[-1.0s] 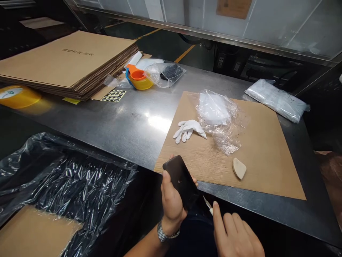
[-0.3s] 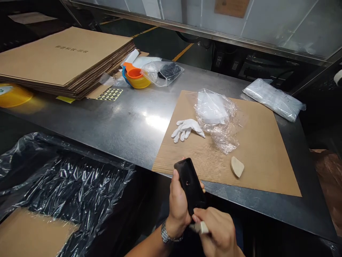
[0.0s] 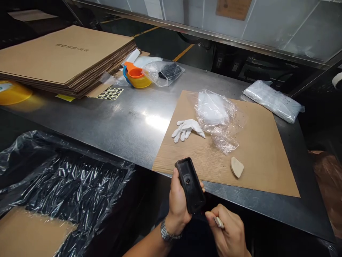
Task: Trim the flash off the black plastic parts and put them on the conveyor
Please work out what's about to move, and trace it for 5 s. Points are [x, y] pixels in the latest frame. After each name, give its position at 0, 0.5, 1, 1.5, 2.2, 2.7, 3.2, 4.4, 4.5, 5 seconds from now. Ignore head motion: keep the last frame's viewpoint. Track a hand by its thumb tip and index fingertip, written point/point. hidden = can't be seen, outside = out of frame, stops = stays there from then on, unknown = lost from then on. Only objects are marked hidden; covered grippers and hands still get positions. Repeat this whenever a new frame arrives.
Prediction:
black plastic housing: [190, 186] [189, 187] [189, 187] [191, 187] [193, 188] [200, 191] [209, 201] [212, 218] [210, 218] [211, 213]
white-handled trimming knife: [218, 221] [214, 215] [214, 215] [217, 213] [214, 212] [228, 214] [213, 210] [237, 192] stops
left hand: [178, 168]/[197, 175] [175, 170]/[183, 158] [175, 170]/[183, 158] [181, 167]/[191, 161] [183, 170]/[189, 160] [194, 169]/[210, 185] [206, 178]/[213, 194] [208, 185]/[223, 206] [208, 186]/[225, 216] [209, 183]/[225, 207]
right hand: [209, 217]/[209, 223] [217, 223]/[214, 213] [217, 222]/[215, 209] [220, 218]/[218, 217] [216, 213]/[221, 226] [221, 219]/[214, 225] [202, 219]/[213, 218] [221, 190]/[219, 187] [223, 187]/[221, 191] [224, 189]/[220, 191]

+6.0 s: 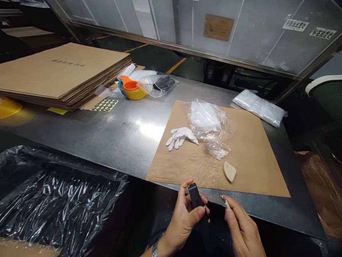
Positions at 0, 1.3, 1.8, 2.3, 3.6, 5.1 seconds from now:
black plastic housing: [198, 207] [202, 217] [202, 217] stops
white-handled trimming knife: [227, 204] [212, 213] [212, 214] [212, 211] [211, 208] [221, 197]
left hand: [204, 207]/[195, 183] [206, 211]/[193, 186] [205, 211]/[194, 187] [205, 210]/[194, 187] [207, 211]/[197, 190] [212, 219]/[207, 195]
right hand: [228, 212]/[220, 198] [215, 222]/[210, 203] [215, 222]/[209, 203] [217, 218]/[212, 200] [214, 215]/[210, 197] [207, 204]/[207, 201]

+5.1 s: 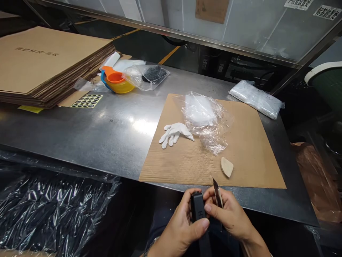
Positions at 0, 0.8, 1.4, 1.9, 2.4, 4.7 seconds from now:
black plastic housing: [200, 221] [203, 193] [208, 202] [208, 206] [209, 210] [209, 194]
white-handled trimming knife: [219, 196] [230, 199] [234, 185] [230, 179] [224, 177] [221, 162]
left hand: [209, 221]/[204, 194] [188, 187]/[188, 184] [199, 224]/[200, 211] [190, 231]/[195, 205] unknown
right hand: [204, 205]/[204, 201] [216, 204]/[212, 192] [227, 190]/[222, 179] [226, 187]/[222, 178] [225, 187]/[219, 178] [226, 174]/[220, 167]

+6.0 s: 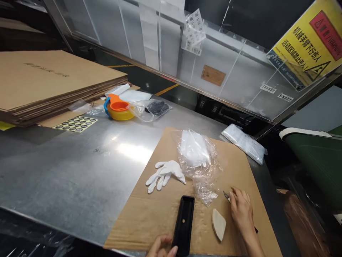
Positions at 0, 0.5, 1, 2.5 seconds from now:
black plastic housing: hidden [187, 215] [187, 215] outside
white-handled trimming knife: [239, 210] [240, 214] [241, 219] [241, 219]
clear plastic film piece: hidden [203, 185] [205, 187] [192, 219]
right hand: [229, 193]/[228, 189] [195, 172]/[195, 169] [205, 171]/[206, 175] unknown

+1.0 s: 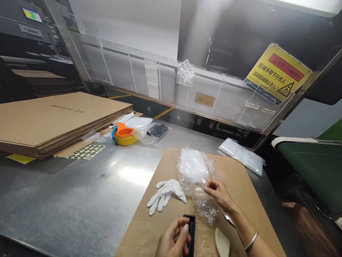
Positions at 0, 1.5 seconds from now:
black plastic housing: [189, 236] outside
clear plastic film piece: [205, 203] [193, 238]
left hand: [190, 221]/[190, 221] [185, 254]/outside

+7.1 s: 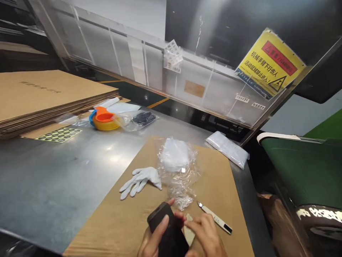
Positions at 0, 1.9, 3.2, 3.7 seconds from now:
beige wedge sponge: [189, 230] outside outside hidden
right hand: [190, 239]/[188, 221] outside outside unknown

